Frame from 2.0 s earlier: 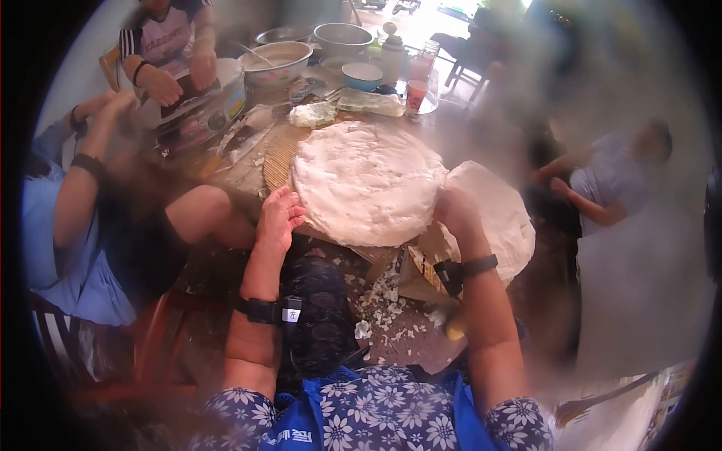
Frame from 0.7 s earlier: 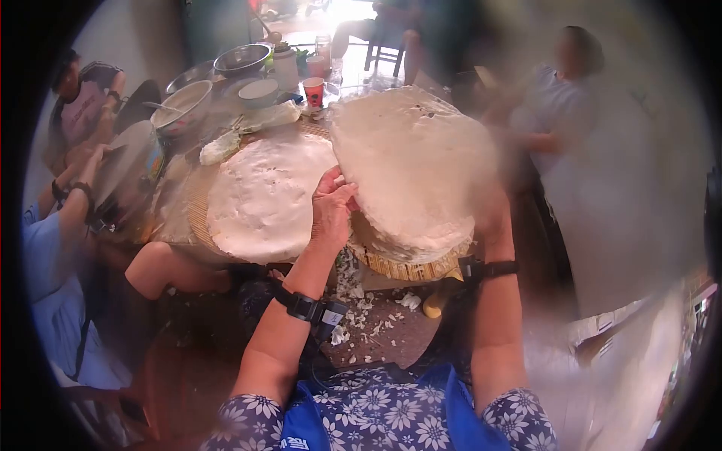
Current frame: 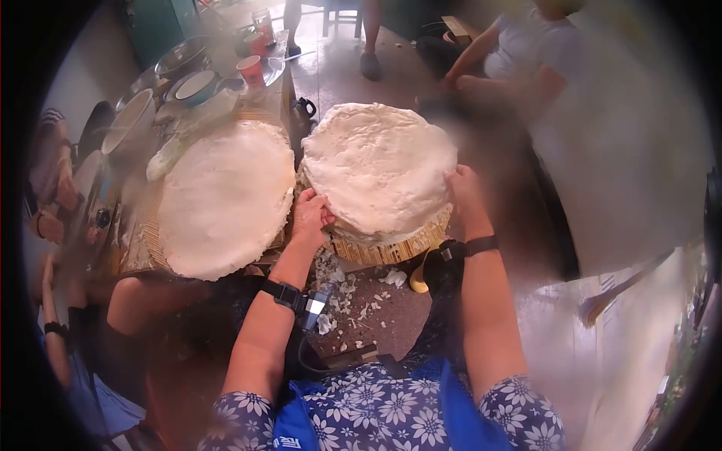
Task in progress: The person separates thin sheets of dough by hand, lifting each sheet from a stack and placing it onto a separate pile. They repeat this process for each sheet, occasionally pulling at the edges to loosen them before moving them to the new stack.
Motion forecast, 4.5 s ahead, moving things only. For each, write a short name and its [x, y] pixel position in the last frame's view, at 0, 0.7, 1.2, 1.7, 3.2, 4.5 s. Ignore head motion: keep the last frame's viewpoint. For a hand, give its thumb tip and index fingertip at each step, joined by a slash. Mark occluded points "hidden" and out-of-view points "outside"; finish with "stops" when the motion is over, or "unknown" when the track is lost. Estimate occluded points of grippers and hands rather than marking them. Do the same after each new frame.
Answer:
thin round dough sheet: [227, 198] [227, 198] [227, 198] [227, 198] [236, 193] [379, 165]
left hand: [324, 195]/[323, 190] [329, 198]/[322, 190] [331, 207]/[312, 197] [296, 231]/[299, 217] [182, 258]/[170, 242] [327, 202]/[327, 192]
right hand: [445, 175]/[446, 167] [450, 181]/[455, 173] [452, 171]/[452, 163] [336, 193]/[332, 190] [290, 184]/[289, 180] [429, 197]/[431, 187]

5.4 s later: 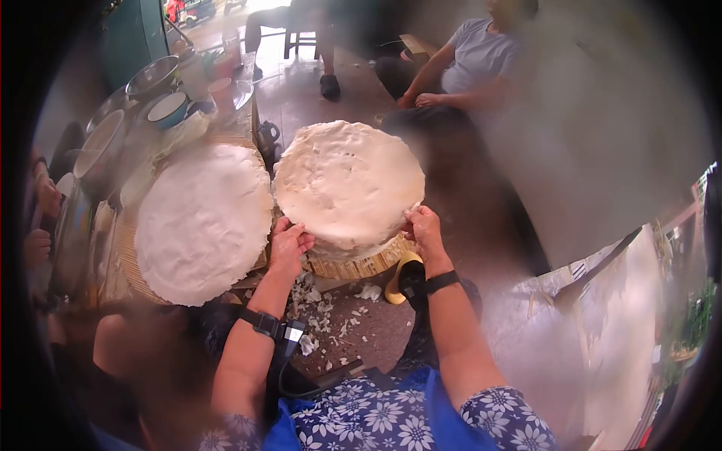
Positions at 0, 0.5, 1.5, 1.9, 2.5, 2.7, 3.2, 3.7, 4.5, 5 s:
thin round dough sheet: [204, 223] [204, 223] [204, 223] [204, 223] [204, 223] [204, 223] [204, 223] [196, 215] [204, 194] [226, 218]
left hand: [302, 224]/[299, 218] [302, 225]/[292, 219] [273, 260]/[276, 243] [133, 287]/[129, 277] [136, 281]/[133, 274] [137, 293]/[134, 285] [146, 305]/[141, 296] [152, 311]/[152, 303] [129, 270]/[144, 253] [164, 257]/[159, 237]
right hand: [407, 211]/[406, 213] [406, 213]/[413, 210] [300, 221]/[299, 217] [272, 236]/[271, 231] [263, 226]/[267, 226] [251, 216]/[252, 218] [263, 223]/[265, 226] [221, 211]/[217, 213] [229, 200]/[223, 195] [292, 211]/[290, 200]

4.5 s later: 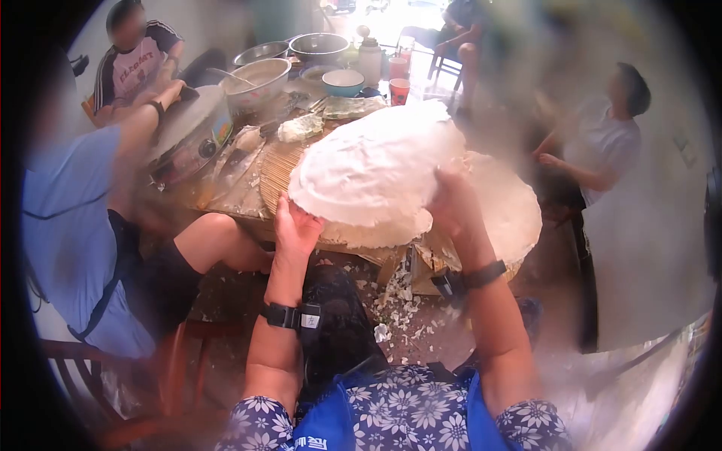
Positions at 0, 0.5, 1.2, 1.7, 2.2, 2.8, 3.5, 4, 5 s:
thin round dough sheet: [376, 165] [387, 193] [506, 197] [496, 205] stops
left hand: [286, 191]/[307, 184] [335, 196]/[331, 178] [465, 212]/[462, 207] [457, 218]/[456, 218] [452, 217]/[451, 215] [448, 222]/[433, 212] [452, 227]/[441, 206] [447, 235]/[429, 220] [303, 223]/[295, 209]
right hand: [437, 176]/[431, 170] [459, 207]/[458, 199] [556, 208]/[555, 201] [542, 213]/[542, 209] [548, 219]/[545, 217] [531, 221]/[534, 217] [530, 222]/[537, 216] [536, 205]/[541, 199] [442, 207]/[437, 200]

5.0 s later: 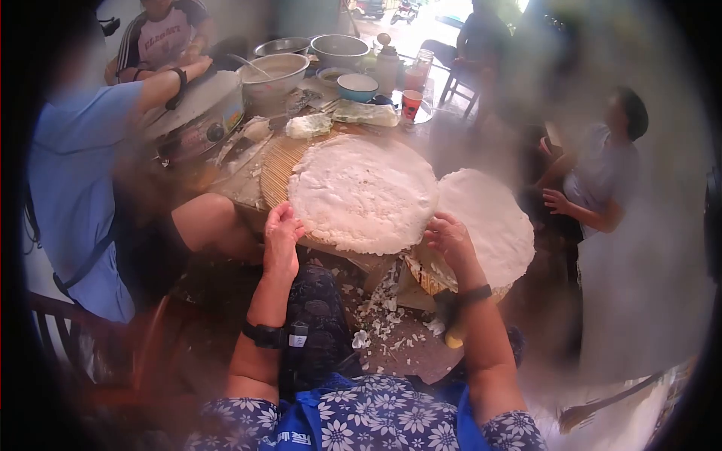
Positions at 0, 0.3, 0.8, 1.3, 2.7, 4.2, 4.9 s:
thin round dough sheet: [362, 193] [362, 193] [359, 189] [358, 203] [493, 225] [483, 225] [483, 225]
left hand: [295, 217]/[289, 203] [286, 230]/[282, 219] [292, 234]/[288, 229] [293, 232]/[291, 229] [460, 226]/[458, 213] [439, 273]/[438, 262] [422, 286]/[428, 275]
right hand: [434, 220]/[431, 214] [434, 213]/[433, 209] [434, 186]/[433, 181] [422, 208]/[420, 199] [541, 243]/[544, 230] [429, 189]/[427, 187] [342, 167]/[347, 169]

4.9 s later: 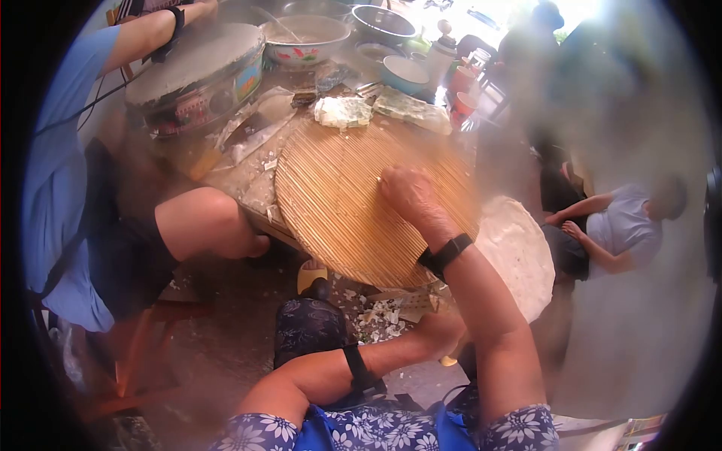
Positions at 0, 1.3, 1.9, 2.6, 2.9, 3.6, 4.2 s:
left hand: [453, 335]/[462, 324] [451, 333]/[456, 319] [454, 339]/[458, 326] [452, 342]/[456, 328] [450, 334]/[454, 322] [473, 300]/[472, 271] [482, 289]/[476, 267]
right hand: [387, 181]/[391, 184] [497, 285]/[493, 285] [501, 206]/[497, 203] [470, 170]/[468, 170] [496, 191]/[493, 189] [560, 302]/[560, 296] [549, 305]/[549, 300]

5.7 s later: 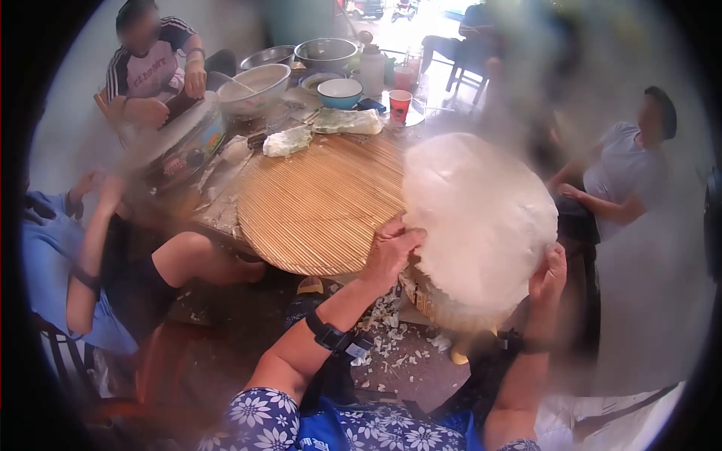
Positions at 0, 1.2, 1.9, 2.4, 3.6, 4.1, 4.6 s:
thin round dough sheet: [478, 218] [336, 206] [343, 209] stops
left hand: [423, 234]/[428, 220] [263, 232]/[254, 215] [410, 278]/[412, 256] [434, 270]/[425, 253] [430, 259]/[427, 248] [428, 257]/[419, 241] [428, 256]/[424, 241]
right hand: [549, 249]/[549, 244] [429, 227]/[437, 218] [549, 276]/[546, 271] [545, 279]/[542, 276] stops

